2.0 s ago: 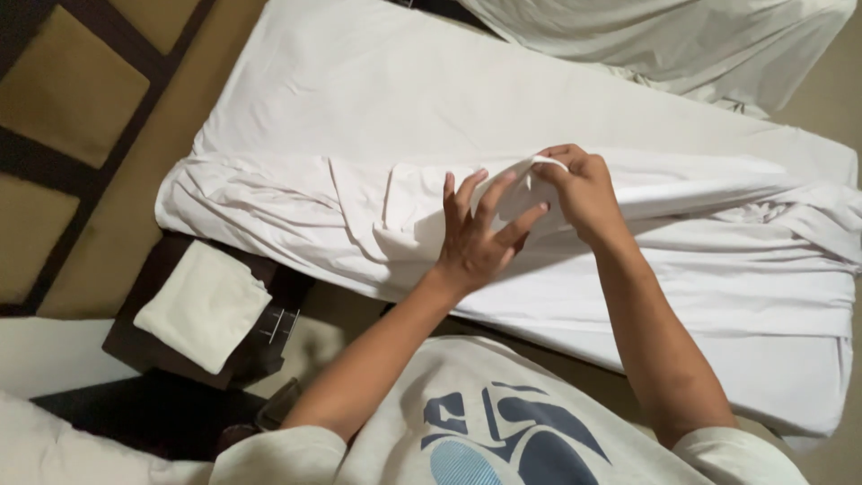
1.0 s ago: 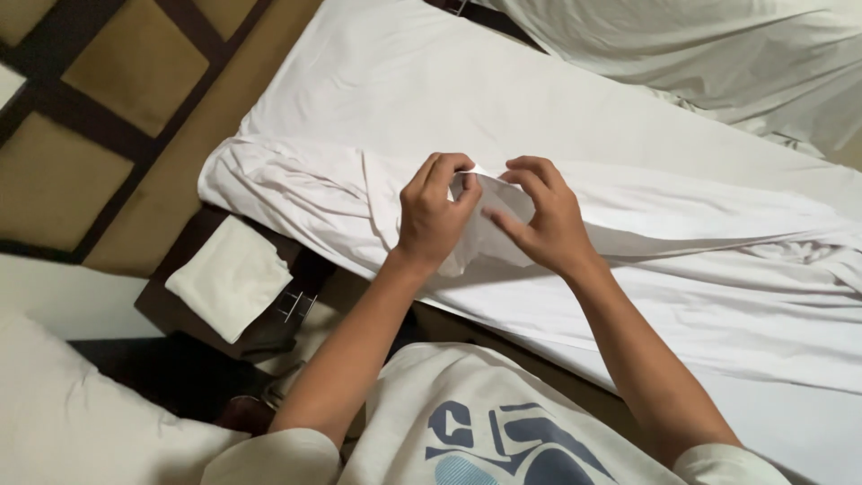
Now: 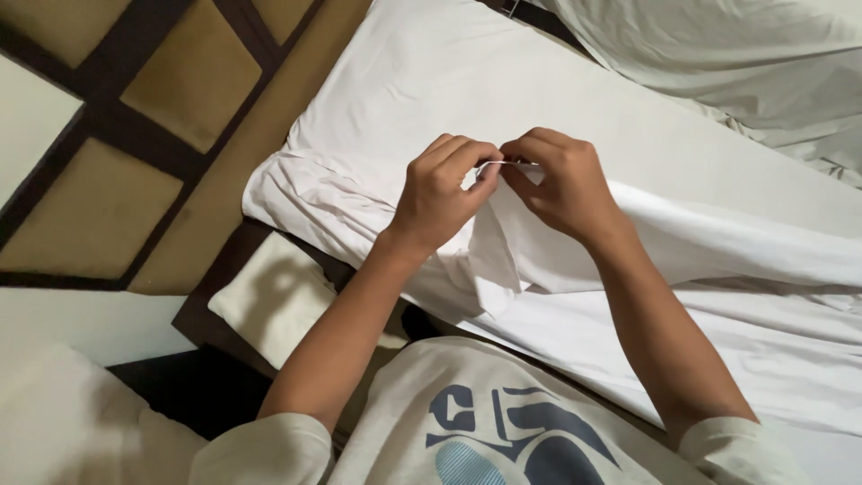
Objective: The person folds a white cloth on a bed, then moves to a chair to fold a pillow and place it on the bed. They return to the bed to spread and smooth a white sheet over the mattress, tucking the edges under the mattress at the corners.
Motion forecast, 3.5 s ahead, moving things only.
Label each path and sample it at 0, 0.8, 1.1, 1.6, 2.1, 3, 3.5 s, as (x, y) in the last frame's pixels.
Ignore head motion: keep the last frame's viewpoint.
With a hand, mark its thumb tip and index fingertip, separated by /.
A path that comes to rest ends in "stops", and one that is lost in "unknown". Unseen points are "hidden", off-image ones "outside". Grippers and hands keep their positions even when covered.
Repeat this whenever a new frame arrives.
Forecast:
white flat bed sheet: (545, 256) (586, 233) (588, 238) (600, 275) (652, 284) (565, 248) (538, 189)
left hand: (493, 167)/(492, 156) (484, 154)/(483, 142) (502, 159)/(504, 146) (549, 197)/(550, 184) (561, 225)/(562, 206) (515, 145)/(517, 130) (468, 145)/(466, 131)
right hand: (506, 168)/(504, 155) (666, 84)/(680, 81) (697, 97)/(712, 97) (569, 197)/(566, 185) (766, 168)/(770, 164) (537, 179)/(543, 142) (574, 61)/(575, 57)

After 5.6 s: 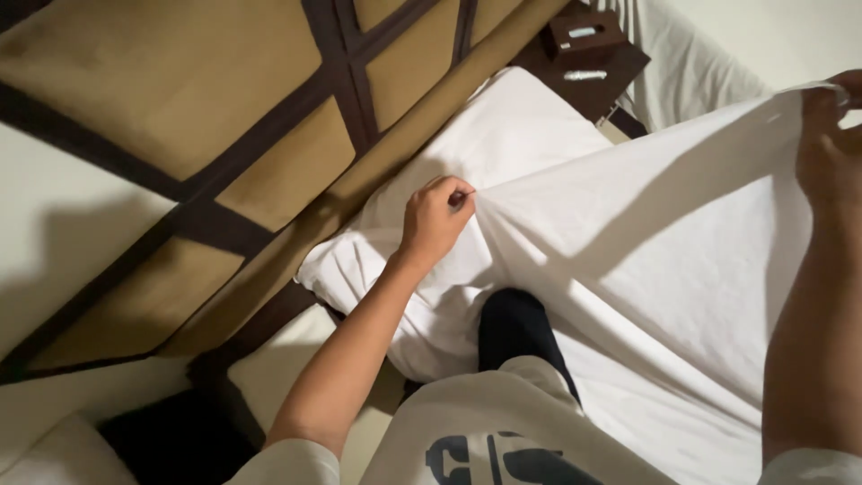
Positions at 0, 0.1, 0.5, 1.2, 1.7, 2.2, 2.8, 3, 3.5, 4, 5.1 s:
white flat bed sheet: (620, 283) (627, 262) (631, 204) (608, 178) (578, 185) (613, 341) stops
left hand: (471, 196)/(467, 191) (475, 186)/(472, 182) (501, 149)/(496, 148) (499, 147)/(495, 145) (469, 152)/(465, 141) (375, 209)/(363, 197) (244, 372)/(226, 363) (230, 417)/(212, 403) (267, 391)/(256, 373) (460, 390)/(465, 367) outside

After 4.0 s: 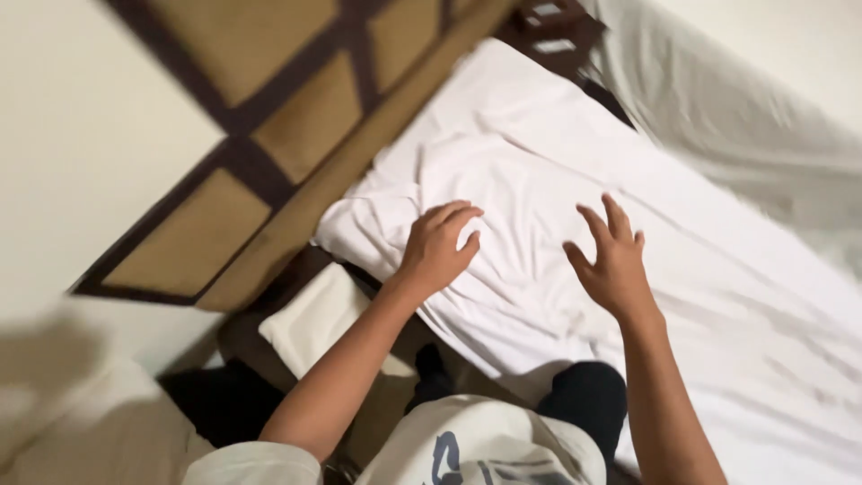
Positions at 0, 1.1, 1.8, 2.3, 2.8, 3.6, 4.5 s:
left hand: (476, 234)/(479, 213) outside outside outside outside outside outside
right hand: (566, 252)/(579, 213) outside outside outside outside outside outside

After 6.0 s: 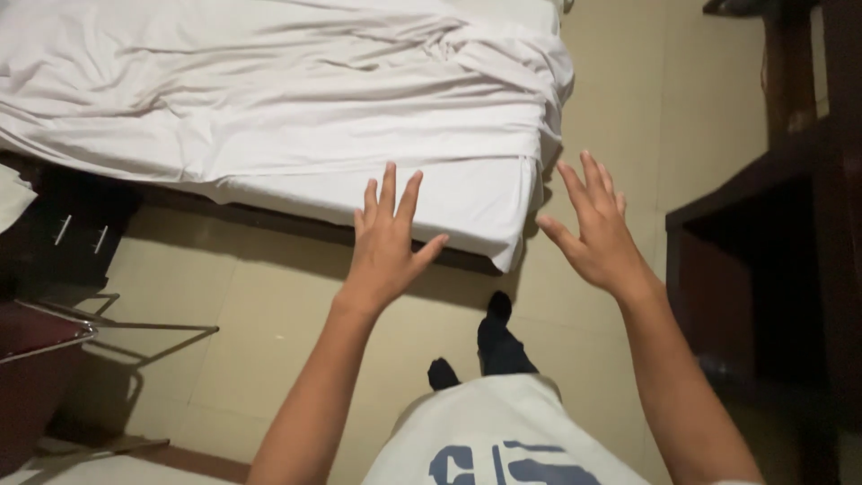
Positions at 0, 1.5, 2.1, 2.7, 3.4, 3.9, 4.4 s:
white flat bed sheet: (283, 88) (283, 88) (444, 143) (442, 152) (453, 159) stops
left hand: (444, 241)/(418, 173) (473, 181)/(470, 152) (469, 182)/(469, 171) (461, 181)/(464, 166) (454, 221)/(467, 198) (471, 226)/(473, 205) (469, 229)/(475, 212)
right hand: (540, 221)/(560, 165) (499, 177)/(497, 146) (495, 178)/(497, 177) (523, 173)/(514, 154) (525, 222)/(510, 202) (529, 224)/(516, 206) (529, 234)/(514, 221)

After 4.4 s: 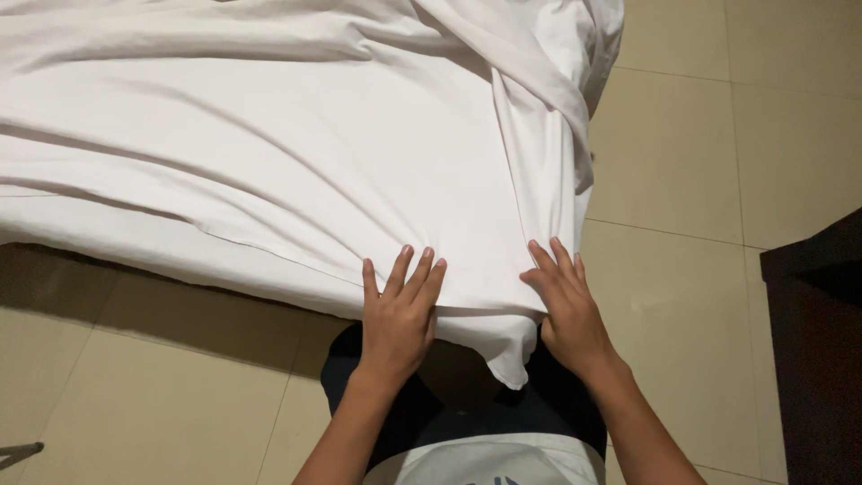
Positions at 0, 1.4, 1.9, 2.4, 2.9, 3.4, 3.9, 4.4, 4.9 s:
white flat bed sheet: (350, 128) (285, 127) (279, 113) (276, 103) (277, 110) (290, 108) (289, 100) (299, 61) (313, 62)
left hand: (430, 297)/(442, 261) (448, 225)/(441, 188) (409, 183)/(393, 133) (405, 182)/(395, 136) (400, 177)/(393, 136) (384, 166)/(384, 142) (396, 88)/(375, 48) (400, 86)/(384, 50) (400, 88)/(385, 51)
right hand: (561, 307)/(527, 279) (465, 220)/(476, 168) (465, 213)/(474, 169) (467, 207)/(475, 167) (469, 204)/(476, 165) (449, 171)/(463, 147) (410, 88)/(423, 41) (417, 79)/(423, 39) (420, 79)/(423, 50)

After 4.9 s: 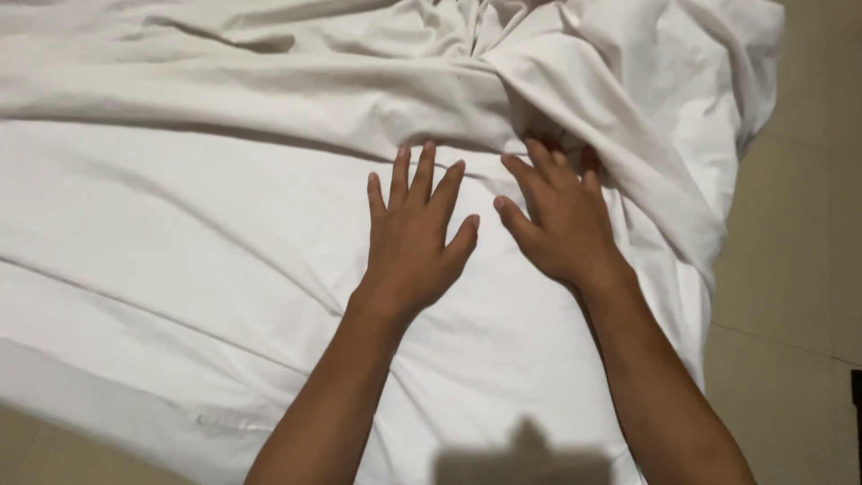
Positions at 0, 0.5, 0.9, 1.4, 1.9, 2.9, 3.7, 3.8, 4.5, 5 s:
white flat bed sheet: (357, 195) (345, 256) (341, 277) (336, 277) (335, 370) (375, 414) (403, 466) (405, 473) outside (448, 484)
left hand: (474, 222)/(456, 164) (465, 239)/(459, 192) (461, 234)/(462, 226) (472, 260)/(469, 223) (478, 339)/(467, 278) outside/(513, 458) outside outside outside outside
right hand: (500, 204)/(507, 160) (512, 197)/(517, 197) (485, 236)/(498, 195) (497, 239)/(501, 216) (520, 325)/(532, 265) outside outside outside outside outside

